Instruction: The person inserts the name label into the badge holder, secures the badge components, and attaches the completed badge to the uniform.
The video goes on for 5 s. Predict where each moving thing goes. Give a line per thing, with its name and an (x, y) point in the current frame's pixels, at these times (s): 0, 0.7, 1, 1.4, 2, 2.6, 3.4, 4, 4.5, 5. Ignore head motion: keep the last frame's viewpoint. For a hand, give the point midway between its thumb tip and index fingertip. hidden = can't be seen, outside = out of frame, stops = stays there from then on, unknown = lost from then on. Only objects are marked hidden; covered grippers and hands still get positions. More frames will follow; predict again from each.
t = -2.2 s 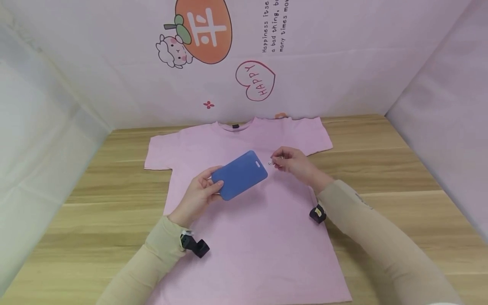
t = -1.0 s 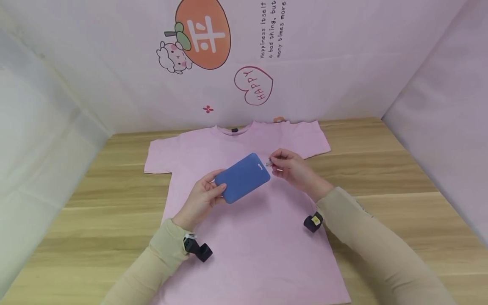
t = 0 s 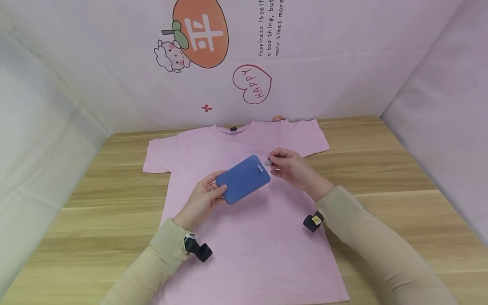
blue badge holder: (243, 180) (250, 180) (261, 184) (255, 188) (260, 191) (256, 200) (249, 209) (249, 205) (252, 203) (256, 215)
metal badge clip with clear strap: (268, 163) (263, 162) (264, 165) (260, 165) (261, 164) (263, 166) (263, 171) (264, 171) (262, 164) (268, 176)
left hand: (233, 179) (233, 179) (241, 173) (255, 174) (265, 173) (268, 177) (267, 182) (267, 180) (266, 176) (272, 184)
right hand: (274, 158) (270, 158) (270, 160) (264, 160) (264, 153) (264, 156) (264, 160) (266, 162) (271, 153) (275, 165)

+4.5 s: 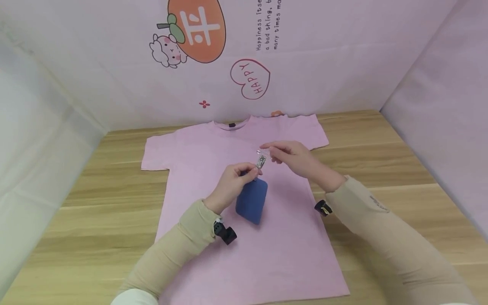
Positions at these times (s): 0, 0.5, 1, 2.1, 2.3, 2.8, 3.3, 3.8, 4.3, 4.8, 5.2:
blue badge holder: (252, 200) (255, 213) (250, 215) (259, 204) (259, 207) (252, 216) (253, 216) (264, 217) (259, 217) (259, 209) (263, 202)
metal badge clip with clear strap: (261, 161) (267, 173) (266, 175) (264, 175) (263, 179) (257, 183) (256, 180) (260, 180) (258, 180) (259, 175) (262, 164)
left hand: (265, 172) (271, 181) (263, 184) (262, 169) (262, 169) (261, 173) (260, 170) (262, 172) (259, 172) (262, 165) (264, 156)
right hand: (270, 150) (274, 162) (275, 167) (276, 171) (275, 174) (269, 177) (274, 175) (274, 174) (270, 174) (273, 170) (284, 152)

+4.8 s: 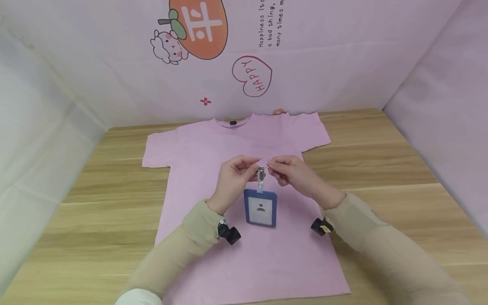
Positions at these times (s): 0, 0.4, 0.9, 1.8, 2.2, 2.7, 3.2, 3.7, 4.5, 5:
blue badge holder: (261, 208) (264, 200) (269, 193) (271, 180) (271, 180) (273, 184) (275, 185) (276, 185) stops
metal badge clip with clear strap: (261, 174) (264, 163) (271, 158) (271, 152) (270, 153) (271, 157) (272, 158) (274, 156) stops
left hand: (264, 164) (266, 155) (273, 152) (273, 145) (271, 147) (273, 152) (275, 152) (276, 150) stops
right hand: (275, 169) (286, 151) (289, 138) (286, 142) (284, 146) (284, 148) (285, 145) (284, 147) (285, 148) (285, 151)

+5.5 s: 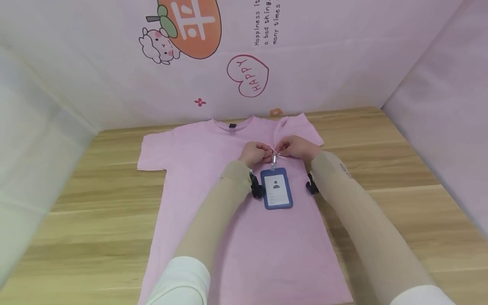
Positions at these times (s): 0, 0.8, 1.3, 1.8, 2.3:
blue badge holder: (277, 188) (277, 187) (279, 186) (285, 185) (289, 187)

